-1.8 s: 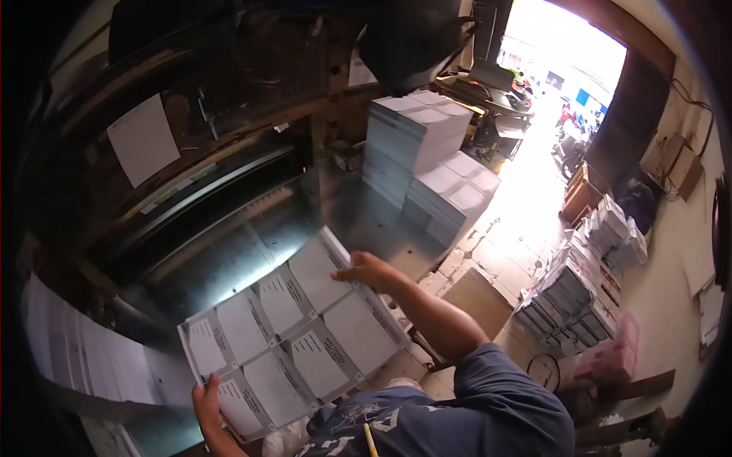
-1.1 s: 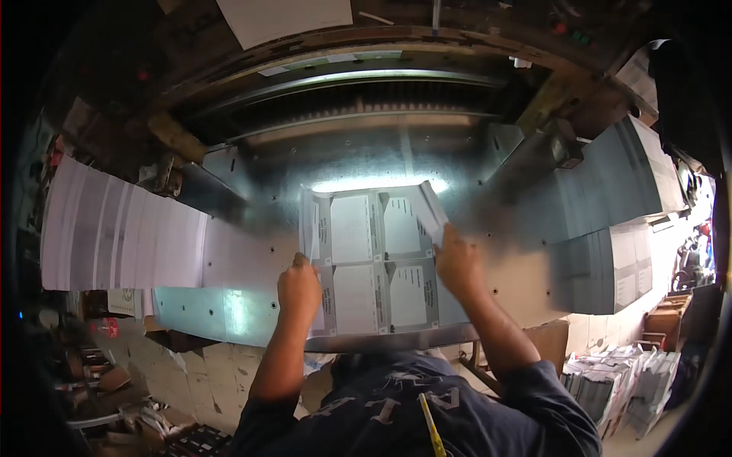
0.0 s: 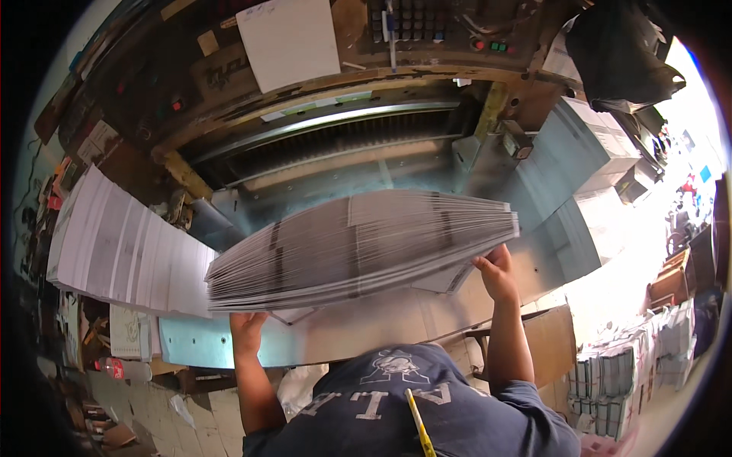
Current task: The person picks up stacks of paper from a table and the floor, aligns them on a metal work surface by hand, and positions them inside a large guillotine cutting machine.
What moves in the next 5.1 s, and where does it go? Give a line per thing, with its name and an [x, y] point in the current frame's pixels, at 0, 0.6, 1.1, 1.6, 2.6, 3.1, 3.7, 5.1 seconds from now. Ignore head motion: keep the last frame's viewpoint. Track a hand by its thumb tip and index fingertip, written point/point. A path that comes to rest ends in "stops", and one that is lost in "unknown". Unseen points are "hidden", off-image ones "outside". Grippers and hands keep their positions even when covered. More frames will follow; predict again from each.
stack of printed paper sheets: [364, 257] [359, 260] [359, 264] [353, 262] [351, 263] [359, 239] [381, 277] [371, 265]
left hand: [265, 310]/[256, 287] [274, 294]/[259, 264] [281, 298]/[266, 275] [265, 301]/[243, 271] [243, 297]/[214, 272] [292, 289]/[284, 283] [282, 320]/[270, 298] [281, 312]/[262, 284]
right hand: [473, 258]/[480, 231] [453, 253]/[456, 229] [460, 257]/[468, 231] [463, 254]/[467, 232] [468, 253]/[474, 226] [437, 251]/[448, 236] [481, 269]/[480, 258] [495, 207]/[495, 194]

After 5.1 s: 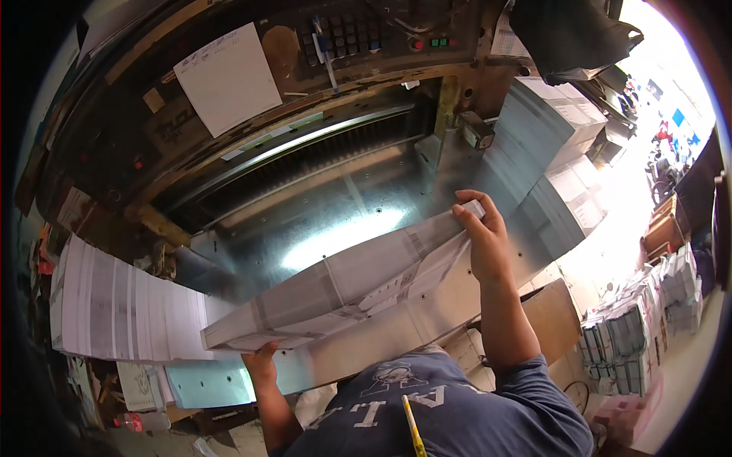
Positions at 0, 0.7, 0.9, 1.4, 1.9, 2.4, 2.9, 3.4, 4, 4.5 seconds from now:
stack of printed paper sheets: [349, 286] [347, 288] [410, 250] [382, 283] [401, 277] [380, 299] [325, 298] [324, 304] [338, 304] [352, 308]
left hand: [275, 344]/[253, 320] [280, 341]/[263, 322] [273, 314]/[257, 298] [322, 259]/[313, 261] [417, 400]/[422, 385] [356, 373]/[351, 366] [263, 335]/[249, 319] [250, 293]/[250, 284] [268, 308]/[264, 307] [286, 325]/[270, 319]
right hand: [460, 208]/[459, 194] [435, 267]/[436, 241] [438, 264]/[438, 244] [453, 295]/[455, 293] [447, 318]/[445, 316] [424, 413]/[422, 410] [396, 242]/[406, 222] [377, 239]/[375, 229] [392, 242]/[388, 224] [393, 266]/[395, 253]

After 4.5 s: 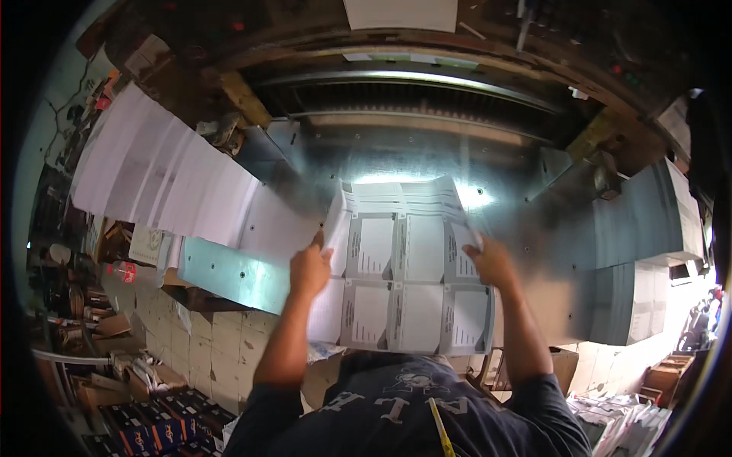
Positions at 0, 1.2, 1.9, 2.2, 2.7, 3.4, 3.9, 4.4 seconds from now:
stack of printed paper sheets: [403, 272] [394, 259] [387, 253] [386, 254] [388, 244] [395, 233] [398, 236] [392, 234]
left hand: [329, 253]/[315, 239] [288, 271]/[280, 230] [292, 266]/[286, 232] [293, 256]/[283, 230] [292, 254]/[284, 236] [289, 246]/[281, 223] [289, 244]/[279, 219] [286, 246]/[276, 216]
right hand: [465, 255]/[472, 242] [497, 284]/[517, 257] [494, 286]/[515, 255] [497, 280]/[513, 255] [490, 283]/[506, 264] [494, 266]/[508, 243] [528, 256]/[547, 231] [530, 255]/[547, 234]

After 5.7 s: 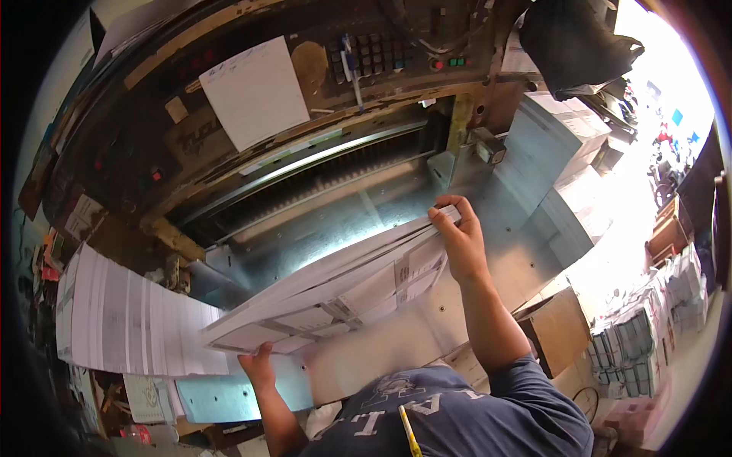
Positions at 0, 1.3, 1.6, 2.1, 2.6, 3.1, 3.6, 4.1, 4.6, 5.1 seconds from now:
stack of printed paper sheets: [337, 288] [334, 286] [330, 280] [363, 306] [349, 275] [315, 271] [273, 262] [268, 253] stops
left hand: [270, 344]/[247, 325] [269, 336]/[251, 320] [266, 316]/[255, 304] [306, 282]/[300, 280] [292, 365]/[308, 361] [337, 327]/[340, 321] [264, 320]/[270, 317] [248, 308]/[258, 308] [251, 313]/[262, 313] [242, 305]/[251, 299]
right hand: [435, 211]/[436, 204] [427, 266]/[426, 248] [421, 259]/[420, 242] [433, 299]/[432, 298] [416, 283]/[409, 285] [372, 288]/[361, 292] [323, 239]/[316, 254] [291, 219]/[303, 222] [288, 212]/[308, 211] [302, 209]/[313, 210]

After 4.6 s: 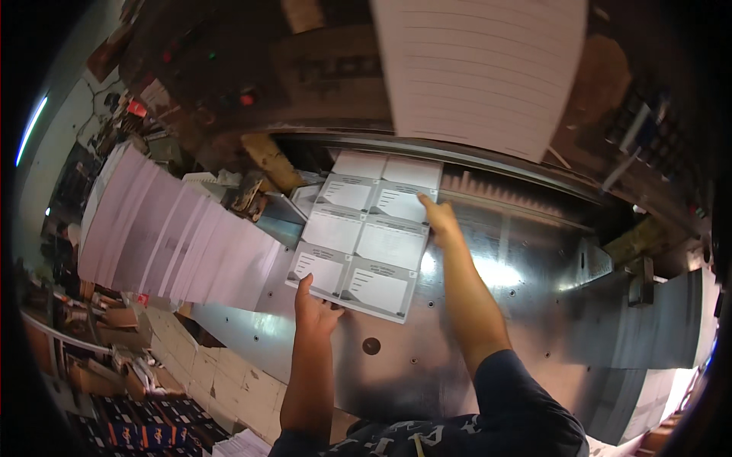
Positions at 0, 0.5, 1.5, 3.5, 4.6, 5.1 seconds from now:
left hand: [309, 277]/[322, 276] [304, 266]/[319, 260] [339, 284]/[353, 279] [417, 269]/[397, 241] [410, 260]/[395, 240] [398, 249]/[389, 242]
right hand: [413, 194]/[435, 202] [431, 202]/[441, 203] [410, 229]/[397, 236] [443, 207]/[436, 208] [430, 235]/[428, 231] [417, 224]/[407, 230]

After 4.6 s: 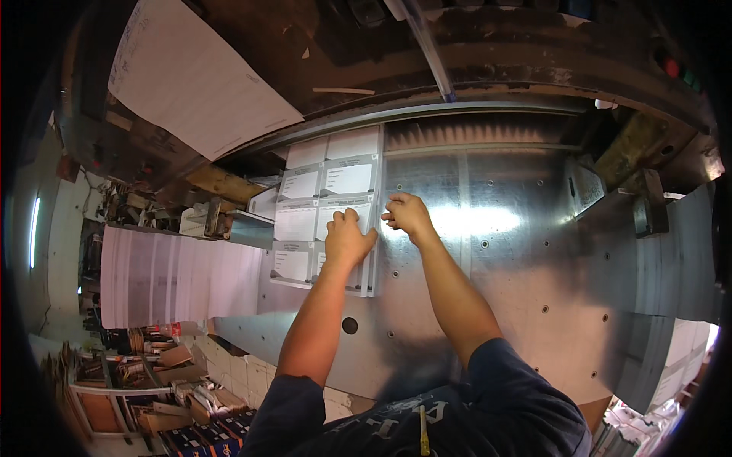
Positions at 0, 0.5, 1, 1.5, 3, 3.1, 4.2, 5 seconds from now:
left hand: [374, 234]/[354, 218] [358, 226]/[350, 221] [361, 226]/[352, 221] [357, 223]/[351, 218] [356, 223]/[351, 219] [357, 224]/[352, 219] [366, 229]/[351, 220] [352, 228]/[348, 216]
right hand: [389, 202]/[390, 198] [372, 195]/[369, 203] [376, 198]/[372, 201] [379, 211]/[376, 207] [377, 187]/[373, 194] [377, 186]/[373, 193] [373, 209]/[385, 196] [370, 195]/[369, 198]

